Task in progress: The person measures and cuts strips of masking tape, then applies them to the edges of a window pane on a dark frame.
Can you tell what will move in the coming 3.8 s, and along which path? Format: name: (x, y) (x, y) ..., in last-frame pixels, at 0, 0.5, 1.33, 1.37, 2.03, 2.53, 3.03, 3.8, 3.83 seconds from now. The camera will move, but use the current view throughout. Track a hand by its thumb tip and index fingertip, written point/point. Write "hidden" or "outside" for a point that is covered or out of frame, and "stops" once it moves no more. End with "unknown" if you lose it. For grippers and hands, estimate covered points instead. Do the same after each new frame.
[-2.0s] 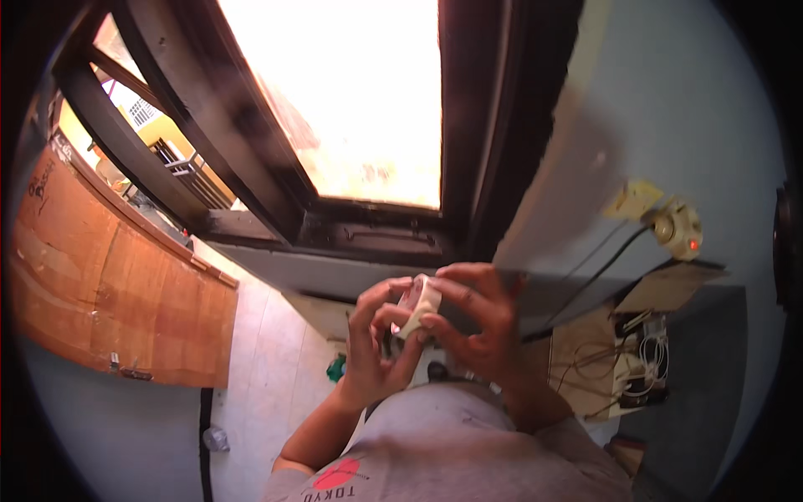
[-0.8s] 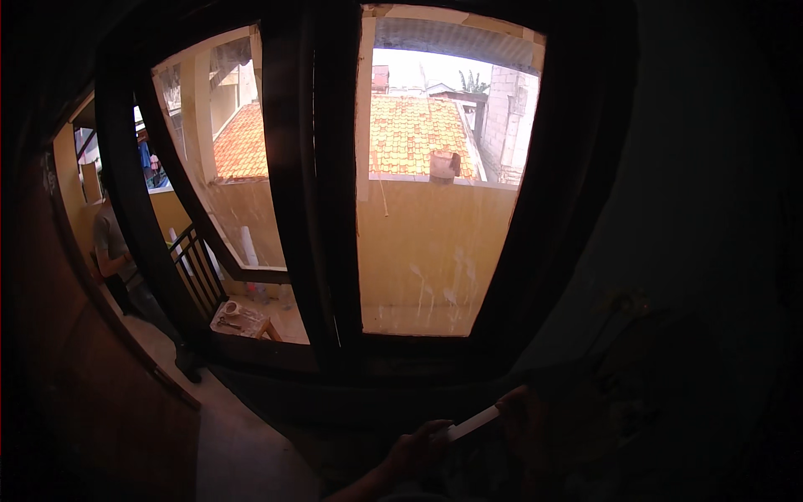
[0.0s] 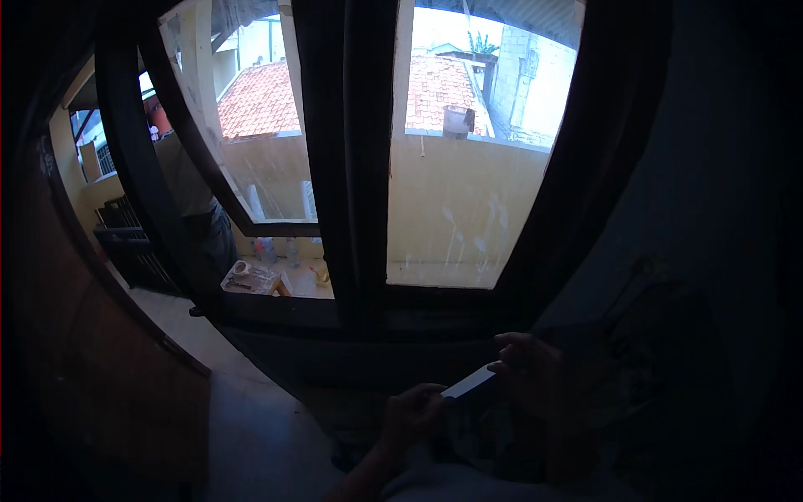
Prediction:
masking tape roll: (437, 402) (500, 363) (543, 376) (545, 375) (523, 372) (501, 369) (391, 373) (183, 328) (187, 322)
masking tape strip: (469, 382) (558, 346) (596, 358) (596, 357) (580, 373) (569, 384) (532, 387) (461, 409) (457, 411)
left hand: (446, 398)/(443, 388) (495, 366)/(500, 342) (551, 369)/(545, 368) (552, 367)/(546, 368) (555, 375)/(553, 374) (566, 373)/(571, 364) (418, 375)/(416, 361) (186, 330)/(180, 326) (185, 327)/(180, 324)
right hand: (489, 372)/(498, 338) (603, 324)/(620, 297) (634, 345)/(645, 330) (633, 345)/(642, 331) (553, 383)/(548, 378) (567, 380)/(566, 379) (533, 385)/(533, 385) (458, 402)/(460, 399) (453, 407)/(456, 404)

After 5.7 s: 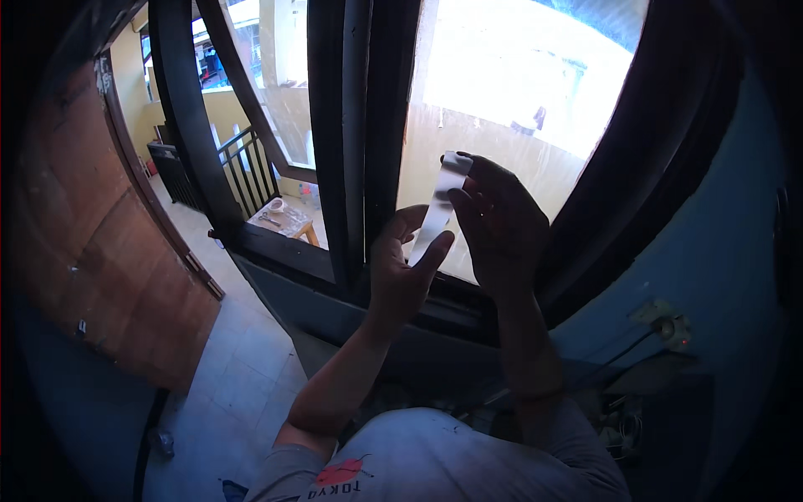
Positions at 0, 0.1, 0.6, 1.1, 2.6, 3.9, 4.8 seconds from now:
masking tape strip: (438, 208) (444, 189) (444, 158) (423, 154) (420, 144) stops
left hand: (447, 236)/(430, 210) (436, 234)/(434, 222) (433, 229)/(431, 212) (414, 203)/(413, 195) (410, 199)/(411, 194) (410, 197)/(409, 200) (406, 197)/(405, 202)
right hand: (453, 193)/(462, 161) (452, 179)/(462, 146) (444, 136)/(452, 99) (435, 109)/(454, 74) (432, 89)/(425, 85) (422, 98)/(422, 98) (421, 98)/(423, 99)

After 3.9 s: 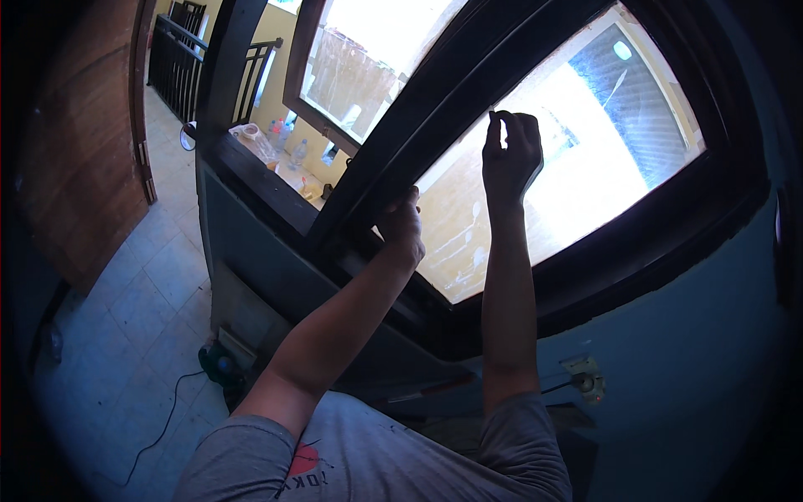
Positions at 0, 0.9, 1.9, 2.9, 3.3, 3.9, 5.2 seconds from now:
right hand: (497, 119)/(497, 119) (496, 119)/(497, 121) (495, 113)/(510, 123) (496, 114)/(511, 126) (494, 113)/(510, 125) (496, 113)/(511, 127) (414, 212)/(421, 191)

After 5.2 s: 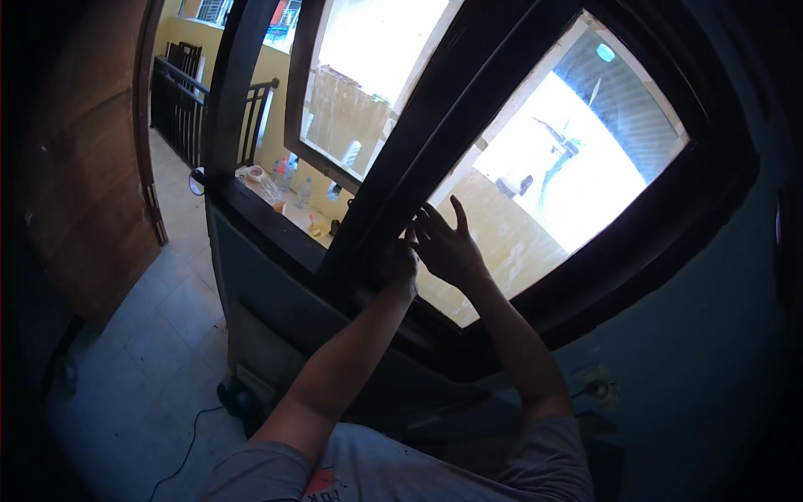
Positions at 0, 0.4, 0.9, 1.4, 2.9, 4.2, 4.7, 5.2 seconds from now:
masking tape roll: (197, 181) (197, 181) (197, 181) (197, 181) (197, 181) (194, 190) (151, 178) (175, 291)
masking tape strip: (449, 184) (439, 190) (446, 189) (435, 198) (443, 189) stops
left hand: (406, 232)/(409, 231) (409, 223)/(409, 245) (415, 224)/(419, 251) (410, 225)/(407, 254) (191, 215)/(183, 170) (195, 207)/(203, 180) (161, 187)/(149, 171) (191, 326)/(193, 280)
right hand: (414, 243)/(418, 223) (450, 204)/(457, 167) (456, 207)/(471, 158) (427, 232)/(446, 187) (400, 408)/(418, 397) (356, 417)/(370, 411) (334, 399)/(348, 389) (236, 355)/(264, 310)

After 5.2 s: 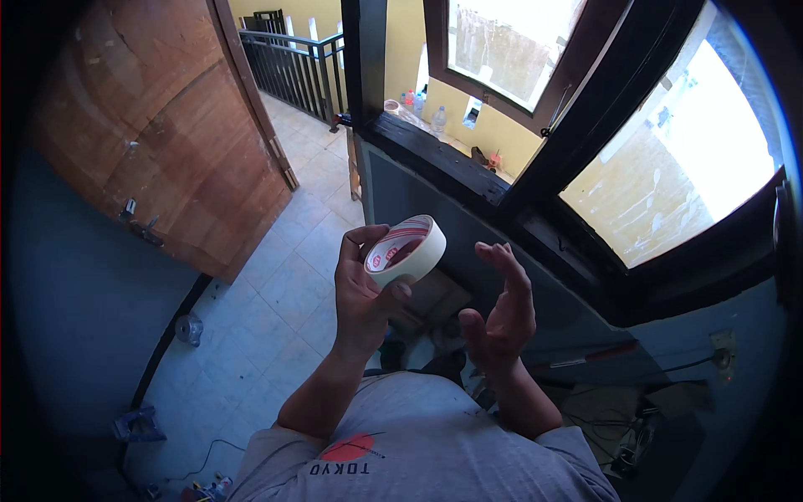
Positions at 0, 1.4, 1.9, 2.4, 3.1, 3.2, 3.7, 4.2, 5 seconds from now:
masking tape roll: (404, 251) (496, 340) (465, 356) (481, 354) (483, 345) (483, 347) (482, 361) (473, 364) (452, 338)
left hand: (401, 283)/(379, 225) (448, 391)/(434, 345) (446, 381)/(439, 344) (467, 391)/(464, 354) (470, 360)/(483, 325) (471, 364)/(484, 327) (459, 357)/(474, 325) (460, 359)/(473, 339) (462, 329)/(463, 320)
right hand: (447, 308)/(482, 254) (462, 361)/(469, 336) (459, 362)/(463, 344) (482, 365)/(486, 361) (500, 350)/(516, 340) (500, 349)/(529, 330) (538, 332)/(571, 306) (576, 327)/(612, 298) (575, 333)/(609, 309)

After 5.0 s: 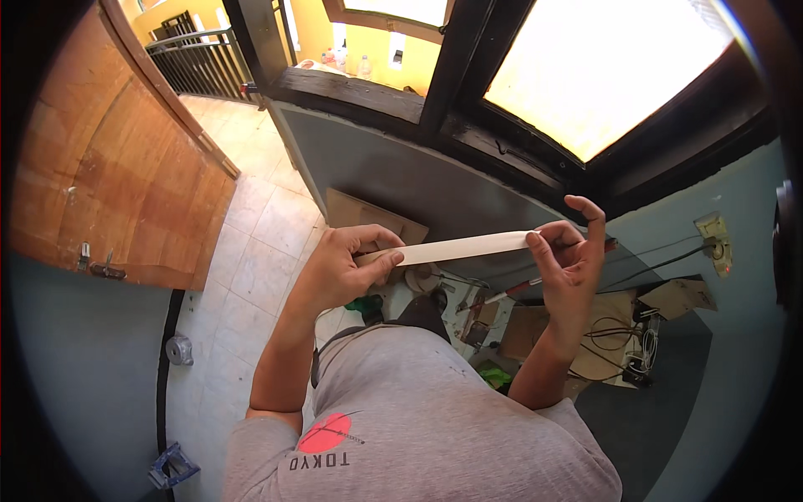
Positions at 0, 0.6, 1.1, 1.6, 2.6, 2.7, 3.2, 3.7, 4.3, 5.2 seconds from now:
masking tape roll: (373, 262) (428, 337) (491, 326) (473, 310) (505, 329) (508, 329) (520, 327) (526, 323) (529, 323) (517, 306)
masking tape strip: (464, 247) (507, 287) (548, 317) (507, 295) (521, 283) (526, 285) (537, 281) (540, 282) (543, 288) (529, 271)
small yellow utility knife: hidden hidden hidden hidden (636, 296) (602, 284) (570, 306) (560, 307) (541, 314) (554, 309)
left hand: (400, 256)/(401, 246) (433, 319)/(458, 292) (504, 319)/(511, 321) (482, 292)/(484, 284) (504, 308)/(508, 293) (508, 308)/(511, 291) (526, 312)/(530, 289) (532, 312)/(538, 288) (533, 318)/(545, 289) (527, 299)/(530, 269)
right hand: (532, 231)/(566, 197) (558, 262)/(586, 233) (635, 304)/(647, 301) (646, 303)/(647, 312) (643, 298)/(637, 282) (609, 295)/(604, 283) (570, 314)/(573, 306) (564, 317)/(562, 301) (551, 332)/(548, 308) (560, 323)/(559, 309)

